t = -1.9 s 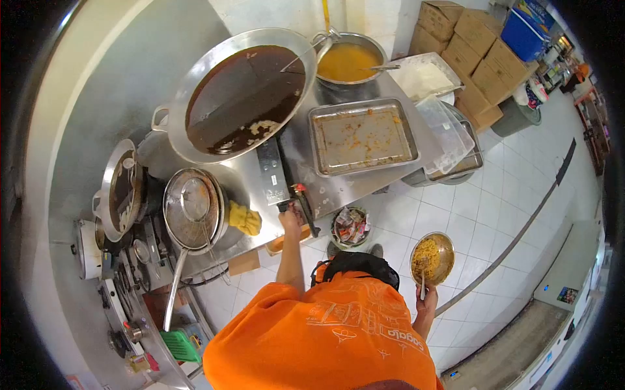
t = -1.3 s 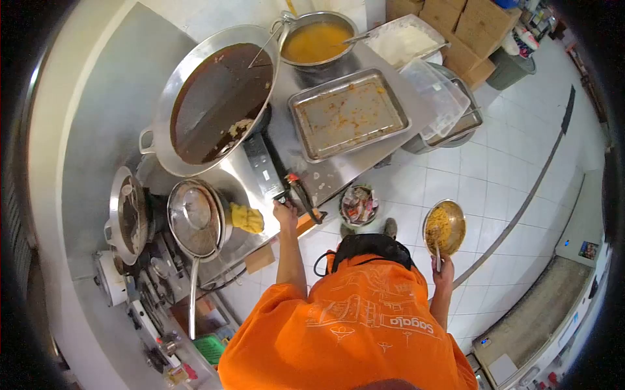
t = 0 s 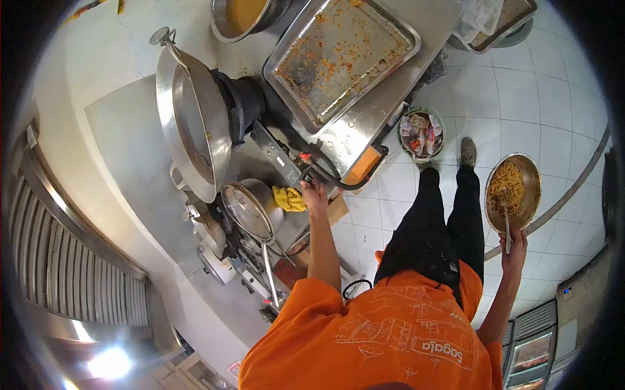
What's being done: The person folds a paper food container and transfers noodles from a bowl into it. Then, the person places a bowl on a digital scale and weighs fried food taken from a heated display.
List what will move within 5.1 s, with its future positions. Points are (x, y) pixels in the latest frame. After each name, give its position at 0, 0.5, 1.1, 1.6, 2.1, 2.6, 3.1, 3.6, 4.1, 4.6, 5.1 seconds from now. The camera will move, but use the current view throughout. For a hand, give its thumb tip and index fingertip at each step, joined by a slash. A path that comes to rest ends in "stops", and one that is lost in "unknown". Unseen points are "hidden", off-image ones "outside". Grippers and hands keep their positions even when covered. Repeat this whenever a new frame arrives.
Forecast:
steel bowl of noodles with utensil: (513, 193) (515, 191) (540, 191) (595, 176) hidden hidden hidden hidden hidden hidden hidden
left hand: (299, 180)/(308, 177) (301, 180)/(310, 175) (361, 180)/(356, 181) (484, 102)/(479, 100) unknown
right hand: (508, 236)/(511, 223) (517, 223)/(515, 220) (528, 223)/(527, 219) (583, 190)/(580, 184) unknown

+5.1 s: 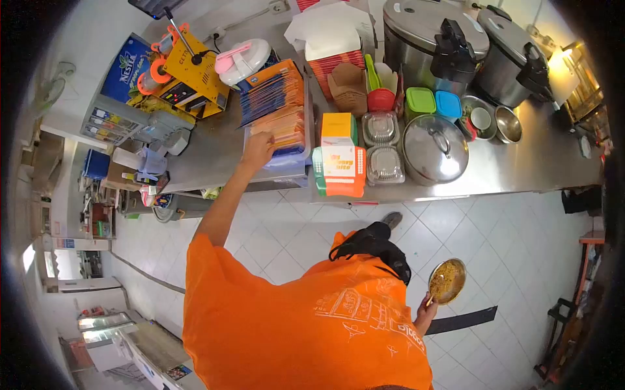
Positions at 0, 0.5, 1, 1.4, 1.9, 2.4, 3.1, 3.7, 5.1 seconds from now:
steel bowl of noodles with utensil: (447, 281) (475, 251) (492, 242) (531, 218) (550, 170) (569, 141) (590, 131) stops
orange and white paper food box: hidden (277, 127) (287, 113) (400, 51) (546, 194) (592, 192) hidden hidden hidden
left hand: (275, 150)/(270, 143) (282, 144)/(279, 136) (256, 130)/(253, 121) (395, 33)/(367, 21) (543, 191)/(538, 182) (590, 181)/(589, 185) unknown
right hand: (437, 296)/(434, 293) (461, 269)/(460, 266) (480, 262)/(478, 261) (525, 242)/(522, 239) (553, 186)/(550, 185) (576, 153)/(571, 154) unknown

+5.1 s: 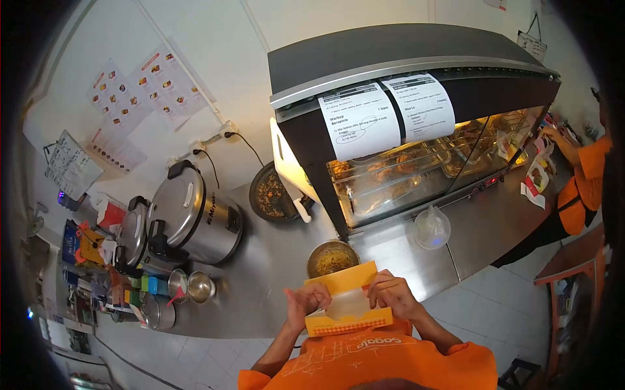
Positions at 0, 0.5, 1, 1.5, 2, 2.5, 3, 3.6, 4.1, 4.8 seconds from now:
orange and white paper food box: (347, 299) (345, 285) (336, 305) (343, 301) (336, 275) (310, 275) (295, 292) (299, 287) (294, 277) (295, 297)
left hand: (279, 292)/(328, 303) (262, 327)/(301, 308) outside/(288, 342) outside/(309, 349) (303, 346)/(293, 310) (326, 301)/(312, 275) (327, 321)/(322, 308) (306, 318)/(307, 320) (287, 314)/(287, 305) (285, 310)/(280, 299)
right hand: (378, 294)/(383, 304) (433, 276)/(404, 289) (472, 331)/(418, 303) (373, 300)/(355, 265) (389, 240)/(364, 217) (352, 286)/(345, 250) (330, 293)/(322, 260) (320, 286)/(325, 265) (331, 263)/(330, 255) (324, 278)/(326, 276)

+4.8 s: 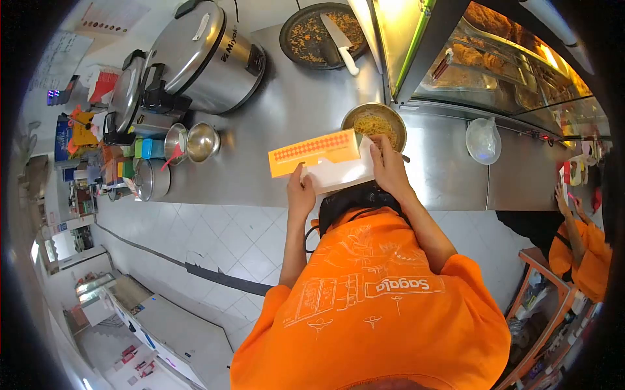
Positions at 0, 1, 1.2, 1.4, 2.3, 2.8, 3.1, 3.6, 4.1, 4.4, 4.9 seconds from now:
orange and white paper food box: (325, 163) (343, 146) (345, 142) (339, 146) (348, 150) (347, 151) (347, 161) (310, 177) (321, 179) (332, 180) (330, 179)
left hand: (308, 178)/(304, 162) (313, 185)/(279, 154) (318, 180)/(289, 152) (322, 175)/(297, 153) (329, 172)/(304, 158) (335, 180)/(308, 169) (335, 179)/(308, 167) (290, 198)/(269, 183) (294, 228)/(275, 197) (295, 231)/(285, 197) (275, 204)/(296, 186)
right hand: (371, 147)/(372, 144) (376, 110)/(376, 92) (379, 103)/(378, 83) (381, 114)/(388, 89) (343, 157)/(349, 142) (335, 155)/(340, 147) (329, 169)/(332, 164) (371, 171)/(375, 137) (364, 110)/(353, 112) (367, 118)/(353, 121) (370, 107)/(360, 116)

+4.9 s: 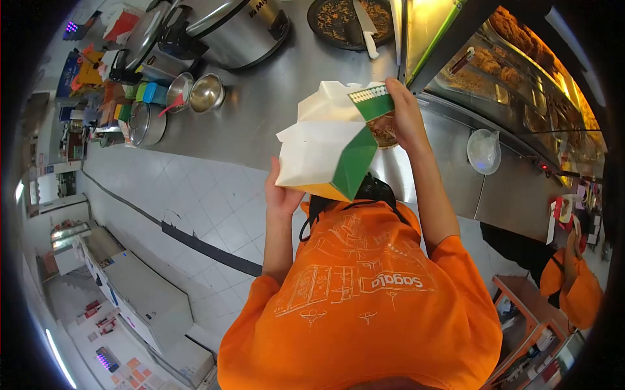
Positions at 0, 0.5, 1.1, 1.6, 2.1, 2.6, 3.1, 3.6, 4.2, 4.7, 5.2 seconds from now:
orange and white paper food box: (332, 141) (345, 126) (341, 110) (347, 113) (337, 104) (302, 87) (328, 94) (348, 128) (369, 163) (312, 181) (191, 203)
left hand: (270, 157)/(295, 145) (289, 145)/(305, 134) (326, 147)/(286, 123) (334, 156)/(300, 133) (312, 140)/(283, 118) (273, 132)/(298, 119) (283, 128)/(312, 115) (294, 137)/(320, 127) (310, 155)/(330, 131) (281, 187)/(267, 171) (168, 214)/(176, 196)
right hand: (388, 79)/(375, 87) (388, 68)/(379, 71) (411, 69)/(391, 59) (395, 66)/(376, 69) (393, 71)/(381, 67) (387, 93)/(373, 71) (394, 111)/(387, 83) (422, 161)/(409, 118) (411, 162)/(411, 144) (333, 182)/(321, 148) (220, 190)/(196, 189)

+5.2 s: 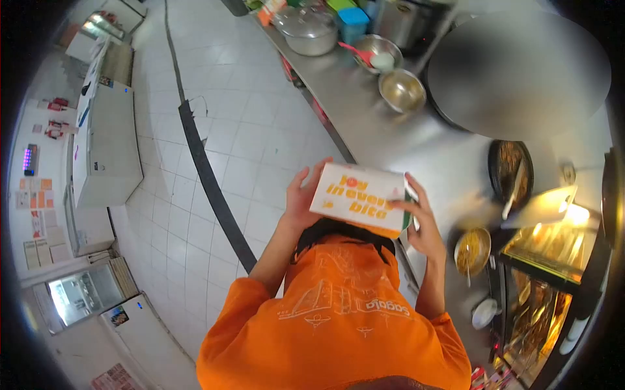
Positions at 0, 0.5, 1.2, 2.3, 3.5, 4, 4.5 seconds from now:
orange and white paper food box: (359, 198) (310, 82) outside outside outside outside outside
left hand: (305, 167)/(332, 159) (285, 84)/(274, 67) outside outside outside outside outside
right hand: (403, 225)/(393, 203) (338, 88)/(345, 80) outside outside outside outside (305, 4)/(335, 8)

